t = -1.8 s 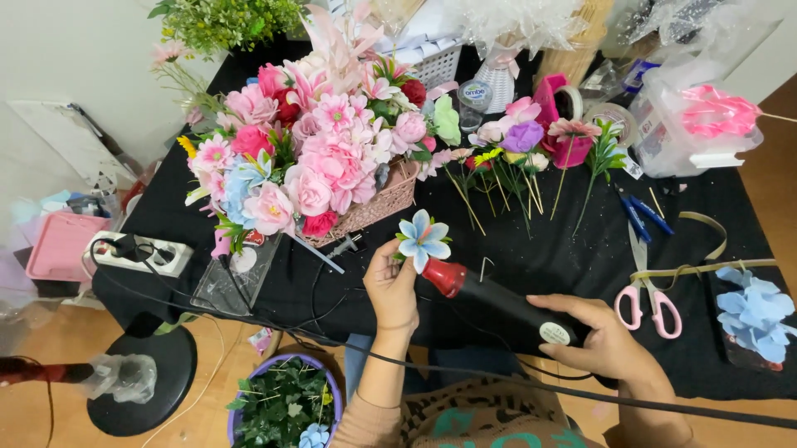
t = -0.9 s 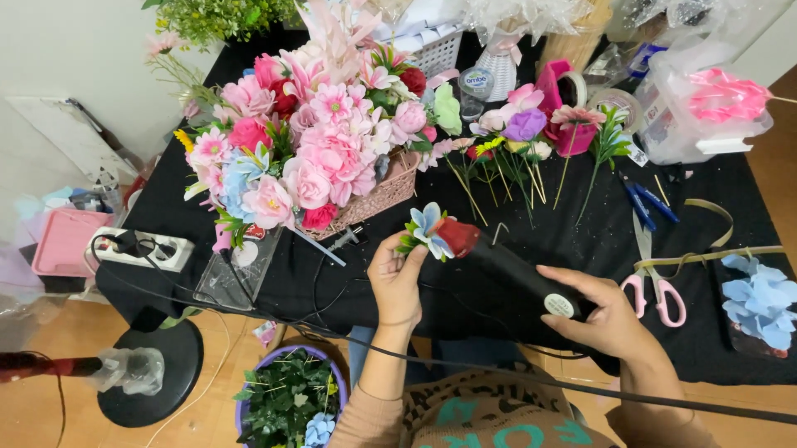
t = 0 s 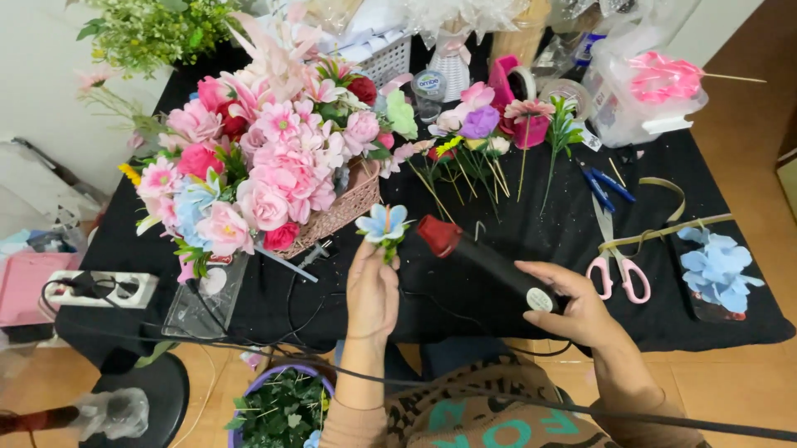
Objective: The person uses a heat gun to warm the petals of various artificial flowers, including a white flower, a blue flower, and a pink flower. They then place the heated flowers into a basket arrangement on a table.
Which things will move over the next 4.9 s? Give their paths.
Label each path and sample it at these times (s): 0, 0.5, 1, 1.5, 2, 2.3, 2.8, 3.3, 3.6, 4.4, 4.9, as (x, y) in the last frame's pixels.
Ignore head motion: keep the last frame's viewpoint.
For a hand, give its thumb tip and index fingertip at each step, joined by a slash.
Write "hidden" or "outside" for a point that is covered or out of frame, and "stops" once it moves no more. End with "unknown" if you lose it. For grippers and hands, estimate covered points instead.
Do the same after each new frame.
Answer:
black heat gun with red nozzle: (489, 266) (465, 270) (561, 224) (593, 225) (627, 244) (586, 243) (453, 271) (438, 253) (433, 247) stops
pale blue flower with leafy stem: (384, 229) (391, 212) (398, 201) (464, 131) (578, 125) (571, 134) (354, 167) (412, 206) (500, 195) (574, 132) (578, 132)
left hand: (386, 243)/(384, 218) (390, 249)/(380, 225) (410, 242)/(397, 228) (470, 165)/(458, 156) (565, 154)/(555, 147) (558, 165)/(541, 160) (369, 207)/(356, 214) (416, 249)/(405, 249) (486, 246)/(467, 227) (431, 260)/(435, 255) (421, 263)/(426, 259)
right hand: (521, 314)/(518, 263) (497, 312)/(490, 263) (567, 271)/(584, 230) (593, 264)/(610, 233) (627, 272)/(643, 246) (591, 286)/(609, 252) (489, 292)/(478, 259) (451, 270)/(443, 246) (486, 252)/(483, 246) (552, 172)/(554, 165) (556, 171)/(557, 165)

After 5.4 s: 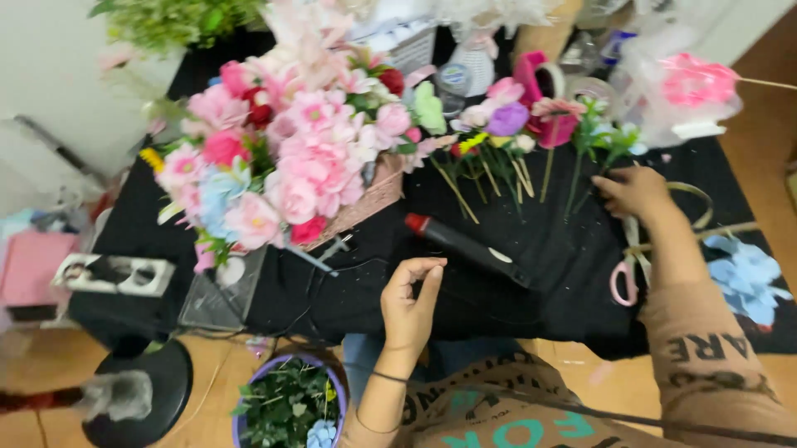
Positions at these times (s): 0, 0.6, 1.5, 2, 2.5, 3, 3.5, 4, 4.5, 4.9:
black heat gun with red nozzle: (466, 248) (466, 248) (463, 253) (460, 254) (463, 256) (463, 253) (460, 253) (460, 254) (489, 237) (516, 227)
green leaf sprig: (214, 246) (214, 246) (228, 264) (202, 340) (281, 290) (392, 289) (368, 277) (380, 267) (378, 269) (440, 240)
left hand: (434, 268)/(440, 264) (262, 263)/(255, 257) (248, 248)/(238, 242) (213, 325)/(195, 327) (281, 302)/(279, 299) (354, 285)/(363, 276) (333, 284)/(343, 266) (351, 272)/(360, 255) (350, 271)/(352, 262) (406, 243)/(415, 230)
right hand: (593, 178)/(602, 180) (535, 262)/(527, 244) (512, 288)/(500, 257) (501, 292)/(492, 258) (497, 293)/(487, 260) (498, 290)/(490, 250) (493, 288)/(488, 248) (488, 293)/(486, 250) (512, 276)/(512, 236) (539, 268)/(539, 231)

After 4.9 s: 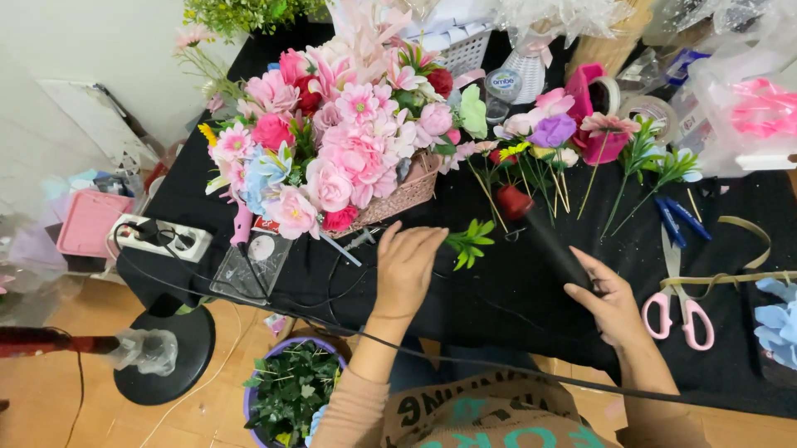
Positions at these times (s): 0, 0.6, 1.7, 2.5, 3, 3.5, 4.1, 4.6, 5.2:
black heat gun with red nozzle: (548, 240) (553, 230) (575, 236) (564, 236) (561, 238) (560, 240) (570, 246) (570, 289) (528, 286)
green leaf sprig: (470, 243) (438, 217) (438, 254) stops
pale pink rose with leaves: (293, 212) (293, 212) (287, 195) (270, 195) (271, 198) (266, 176) (228, 164) (424, 208) (445, 217)
left hand: (435, 242)/(445, 230) (410, 223)/(414, 218) (314, 204)/(277, 197) (289, 203)/(270, 201) (305, 211)/(307, 213) (287, 207)/(288, 208) (298, 219)/(303, 224) (407, 247)/(404, 243) (441, 265)/(439, 282)
right hand: (568, 285)/(573, 247) (572, 278)/(579, 243) (582, 280)/(571, 253) (573, 285)/(566, 249) (571, 285)/(565, 249) (570, 285)/(563, 251) (584, 292)/(568, 259) (610, 347)/(605, 287) (563, 345)/(564, 287)

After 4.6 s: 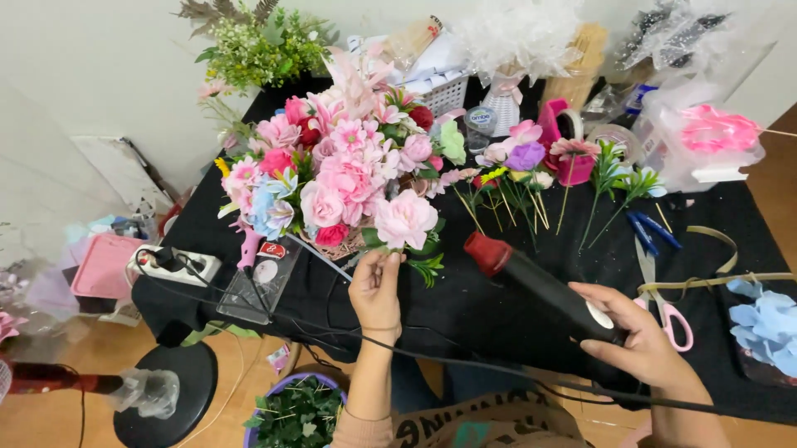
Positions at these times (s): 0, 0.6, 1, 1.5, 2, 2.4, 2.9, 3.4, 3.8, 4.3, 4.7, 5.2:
black heat gun with red nozzle: (543, 291) (506, 290) (482, 297) (519, 289) (471, 314) (469, 292) (474, 289) (482, 282) (469, 295) (461, 298) (463, 283) (460, 295)
pale pink rose with leaves: (405, 219) (424, 225) (424, 221) (391, 218) (389, 208) (402, 212) (408, 212) (403, 219) (410, 214) (407, 210) (398, 215) (413, 213)
left hand: (394, 257)/(391, 255) (424, 272)/(423, 288) (417, 268)/(418, 276) (400, 265)/(393, 266) (398, 253)/(391, 270) (407, 260)/(409, 266) (402, 265)/(407, 273) (402, 266)/(400, 260) (398, 266)/(404, 264) (385, 263)/(385, 261) (379, 273)/(380, 261) (385, 256)/(386, 263)
right hand: (584, 342)/(574, 287) (541, 343)/(537, 288) (517, 346)/(510, 294) (567, 347)/(520, 291) (526, 365)/(492, 311) (504, 347)/(493, 291) (511, 345)/(497, 288) (516, 337)/(502, 281) (508, 343)/(493, 290) (501, 349)/(482, 294) (500, 338)/(488, 285) (505, 339)/(477, 288)

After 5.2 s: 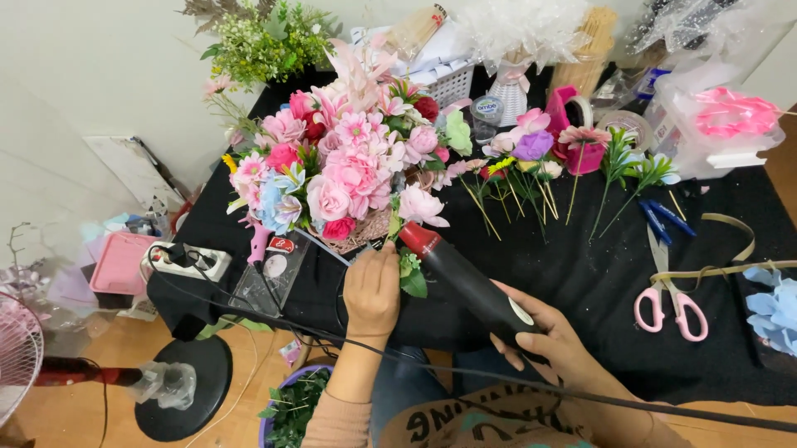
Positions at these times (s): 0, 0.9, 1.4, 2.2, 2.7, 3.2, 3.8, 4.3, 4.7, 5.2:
black heat gun with red nozzle: (470, 287) (479, 276) (469, 292) (489, 268) (504, 278) (507, 269) (498, 255) stops
pale pink rose with leaves: (421, 205) (416, 201) (416, 193) (418, 196) (413, 198) (425, 198) (450, 186) (451, 188) (450, 197) (442, 193)
left hand: (392, 249)/(394, 256) (388, 244)/(394, 257) (372, 250)/(385, 241) (391, 249)/(396, 250) (384, 248)/(379, 260) (395, 241)/(393, 240) (418, 214)/(408, 209) (421, 217)/(412, 210) (419, 221)/(420, 213) (439, 228)/(438, 239)
right hand: (516, 331)/(487, 280) (517, 331)/(504, 276) (498, 341)/(492, 285) (518, 322)/(514, 267) (536, 331)/(526, 278) (540, 324)/(535, 270) (526, 305)/(525, 256) (530, 300)/(529, 252) stops

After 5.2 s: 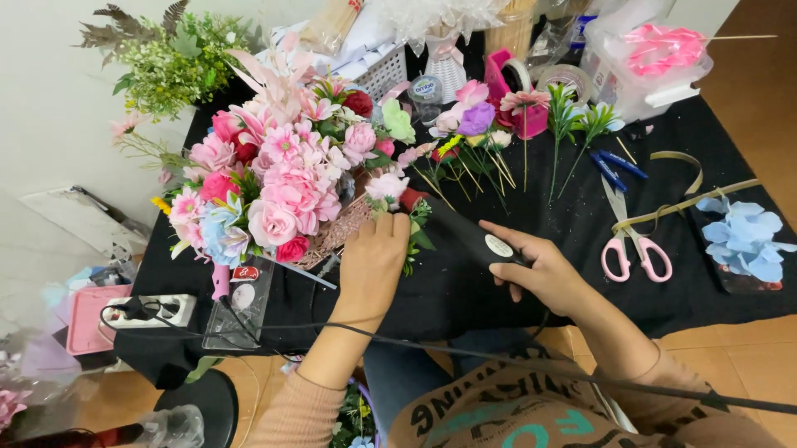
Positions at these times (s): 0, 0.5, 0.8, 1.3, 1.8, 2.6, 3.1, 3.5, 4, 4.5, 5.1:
black heat gun with red nozzle: (461, 231) (474, 229) (477, 232) (504, 222) (498, 237) (476, 263) (472, 242) (494, 217) (464, 248) (456, 247) (474, 234)
pale pink rose with leaves: (387, 187) (394, 191) (397, 190) (393, 173) (377, 169) (389, 170) (393, 172) (375, 173) (382, 175) (380, 171) (385, 182)
left hand: (392, 223)/(393, 234) (400, 235)/(397, 240) (393, 235)/(394, 239) (375, 226)/(360, 217) (382, 221)/(384, 224) (377, 214)/(386, 244) (383, 221)/(392, 237) (373, 218)/(382, 238) (382, 216)/(395, 231) (377, 214)/(385, 235) (379, 226)/(384, 249)
right hand: (498, 270)/(488, 226) (508, 272)/(498, 226) (517, 272)/(504, 227) (536, 270)/(531, 227) (537, 290)/(532, 240) (523, 313)/(505, 257) (513, 291)/(502, 240) (529, 269)/(525, 221) (503, 293)/(496, 243) (498, 293)/(486, 243) (515, 276)/(502, 226)

